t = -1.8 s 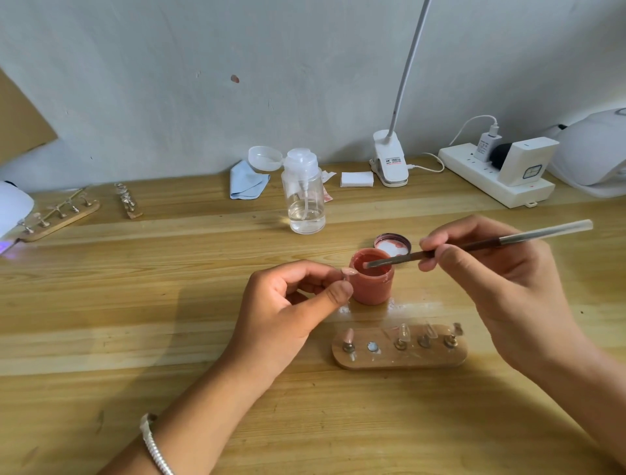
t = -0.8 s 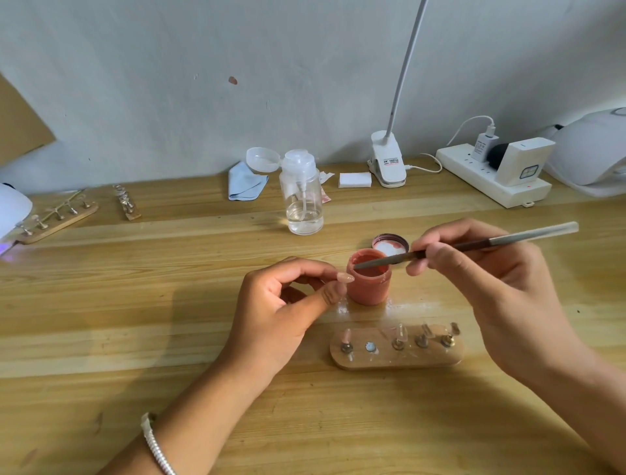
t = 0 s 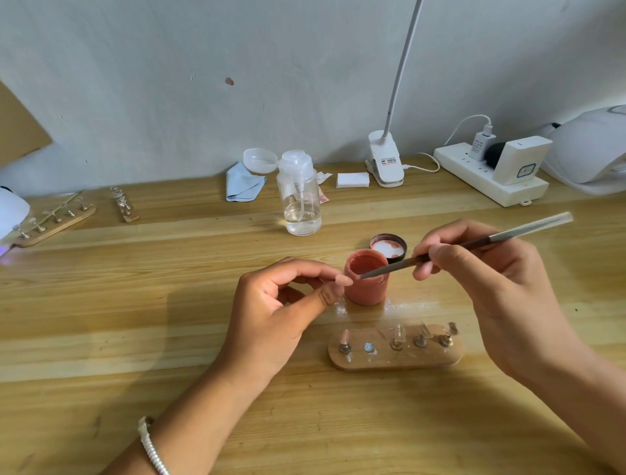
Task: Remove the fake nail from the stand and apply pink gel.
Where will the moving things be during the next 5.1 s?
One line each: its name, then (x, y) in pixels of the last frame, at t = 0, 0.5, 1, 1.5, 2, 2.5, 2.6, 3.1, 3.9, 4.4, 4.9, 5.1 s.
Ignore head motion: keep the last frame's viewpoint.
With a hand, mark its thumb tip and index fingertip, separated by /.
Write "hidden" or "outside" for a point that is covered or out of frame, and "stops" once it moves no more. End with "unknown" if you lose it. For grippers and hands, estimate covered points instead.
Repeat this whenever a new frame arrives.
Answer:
thin nail brush: (464, 247) (446, 245) (451, 242) (444, 246) (439, 250) (438, 250) (447, 246) (451, 239) (442, 245) (450, 241) (442, 246) (449, 242)
fake nail on metal peg: (343, 280) (348, 282) (347, 281) (348, 283) (349, 284) (348, 283) (349, 283) (346, 280) (356, 290) stops
left hand: (348, 286)/(349, 275) (349, 293)/(346, 279) (348, 292)/(347, 279) (347, 293)/(346, 280) (351, 292)/(345, 279) (347, 295)/(346, 278) (348, 294)/(349, 280) (344, 290)/(349, 280) (353, 295)/(358, 283) (354, 300)/(361, 289) (353, 301)/(360, 293) (353, 301)/(360, 294)
right hand: (431, 251)/(420, 256) (431, 240)/(405, 249) (437, 232)/(419, 249) (432, 235)/(411, 254) (426, 239)/(406, 258) (427, 237)/(406, 254) (433, 234)/(414, 252) (445, 226)/(420, 244) (434, 233)/(407, 250) (439, 230)/(414, 249) (426, 240)/(404, 258) (438, 232)/(415, 248)

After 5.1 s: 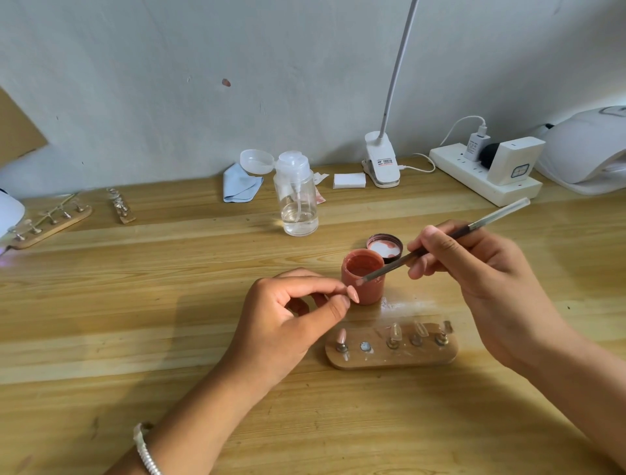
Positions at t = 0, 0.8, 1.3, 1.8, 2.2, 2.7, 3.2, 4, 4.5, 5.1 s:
thin nail brush: (443, 242) (441, 245) (442, 245) (453, 242) (451, 245) (460, 235) (443, 246) (453, 239) (451, 239) (444, 242)
fake nail on metal peg: (353, 294) (353, 292) (352, 290) (349, 287) (348, 285) (341, 277) stops
left hand: (349, 301)/(356, 293) (349, 302)/(354, 293) (347, 300)/(352, 292) (347, 298)/(349, 292) (346, 293)/(349, 285) (345, 289)/(343, 281) (350, 296)/(348, 288) (350, 289)/(346, 285) (346, 293)/(344, 290) (348, 293)/(349, 284)
right hand: (433, 232)/(410, 247) (428, 239)/(407, 254) (425, 240)/(406, 255) (434, 233)/(420, 250) (431, 237)/(415, 254) (445, 229)/(426, 239) (423, 248)/(403, 252) (434, 234)/(416, 244) (436, 233)/(416, 243) (430, 236)/(405, 246)

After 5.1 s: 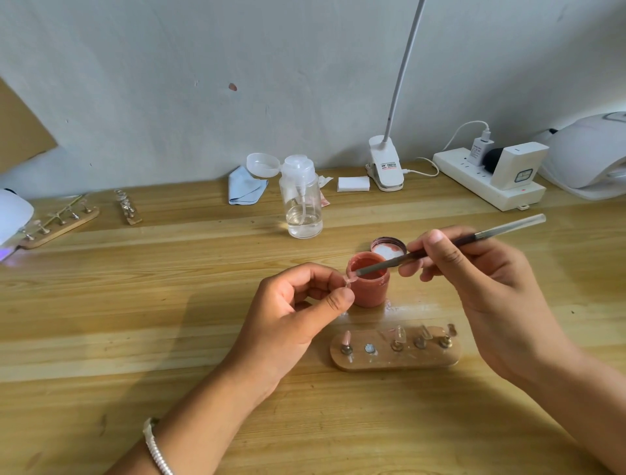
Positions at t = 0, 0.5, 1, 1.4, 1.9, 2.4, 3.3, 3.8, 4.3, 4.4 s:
fake nail on metal peg: (349, 279) (351, 280) (350, 283) (354, 285) (357, 287) stops
right hand: (434, 239)/(409, 249) (433, 240)/(410, 250) (446, 232)/(425, 245) (430, 243)/(404, 253) (433, 240)/(411, 254) (438, 238)/(415, 252) (437, 237)/(418, 253) (427, 240)/(410, 257) (427, 241)/(409, 260) (436, 236)/(418, 253)

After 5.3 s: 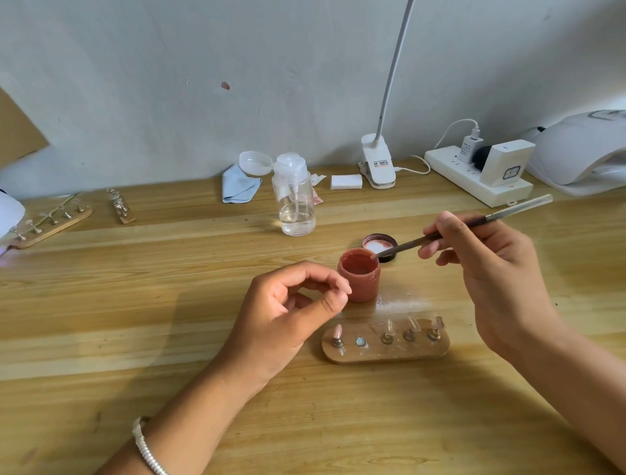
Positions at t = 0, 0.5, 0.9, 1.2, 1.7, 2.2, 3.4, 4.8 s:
thin nail brush: (462, 227) (468, 224) (467, 224) (467, 224) (469, 222) (469, 222) (405, 242) (429, 238)
fake nail on metal peg: (344, 288) (370, 333) (370, 338) (361, 331) (345, 335) stops
fake nail on metal peg: (388, 328) (388, 328) (388, 328) (388, 328) (388, 328) (388, 328) (330, 278) (333, 276)
oval wooden nail stand: (386, 342) (386, 342) (386, 342) (386, 342) (387, 341) (372, 346) stops
left hand: (351, 295)/(351, 290) (370, 337)/(371, 339) (375, 342)/(374, 340) (372, 345)/(368, 333) (376, 364)/(361, 337) (358, 371)/(346, 338) (326, 281)/(324, 269) (345, 291)/(335, 281)
right hand: (442, 211)/(430, 227) (442, 209)/(432, 227) (441, 210)/(433, 225) (442, 209)/(433, 225) (447, 207)/(437, 222) (446, 206)/(436, 223) (376, 247)/(371, 250) (412, 236)/(394, 248)

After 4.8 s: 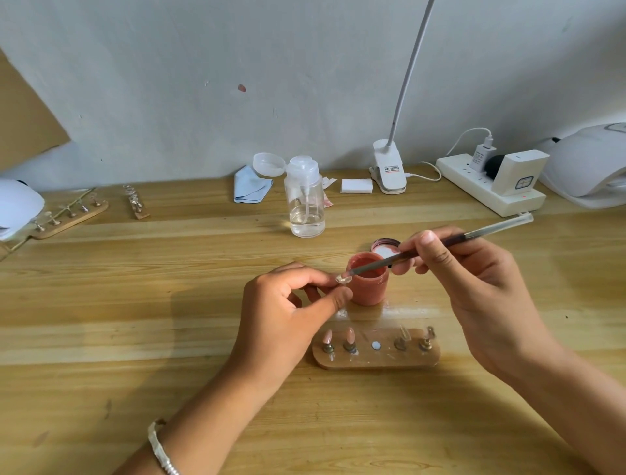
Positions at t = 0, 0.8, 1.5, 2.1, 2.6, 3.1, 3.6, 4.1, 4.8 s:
right hand: (423, 242)/(404, 253) (424, 241)/(402, 252) (416, 247)/(396, 255) (430, 237)/(410, 248) (420, 243)/(399, 255) (418, 246)/(397, 255) (423, 244)/(401, 254) (435, 236)/(412, 247) (419, 245)/(401, 257)

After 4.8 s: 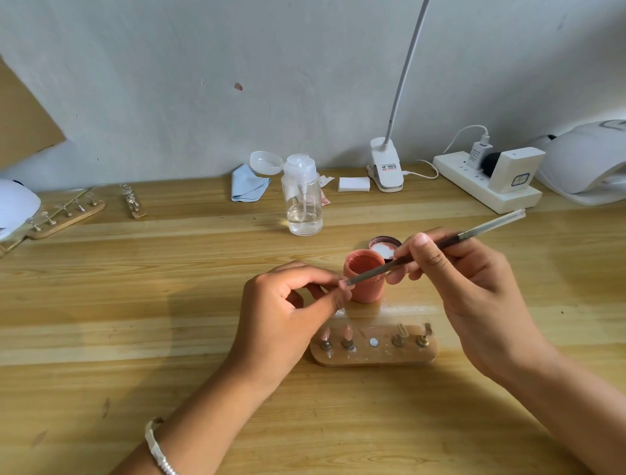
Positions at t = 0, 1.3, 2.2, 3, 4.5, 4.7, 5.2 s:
thin nail brush: (435, 248) (447, 244) (454, 246) (462, 265) (454, 276) (458, 283) (469, 282)
fake nail on metal peg: (346, 284) (343, 278) (337, 274) (338, 274) stops
left hand: (352, 292)/(349, 280) (351, 291)/(350, 277) (344, 282)/(346, 269) (343, 287)/(345, 277) stops
right hand: (416, 241)/(398, 253) (435, 230)/(414, 245) (426, 238)/(407, 240) (429, 255)/(405, 264) (410, 265)/(389, 263) (411, 272)/(390, 277) (419, 269)/(398, 276)

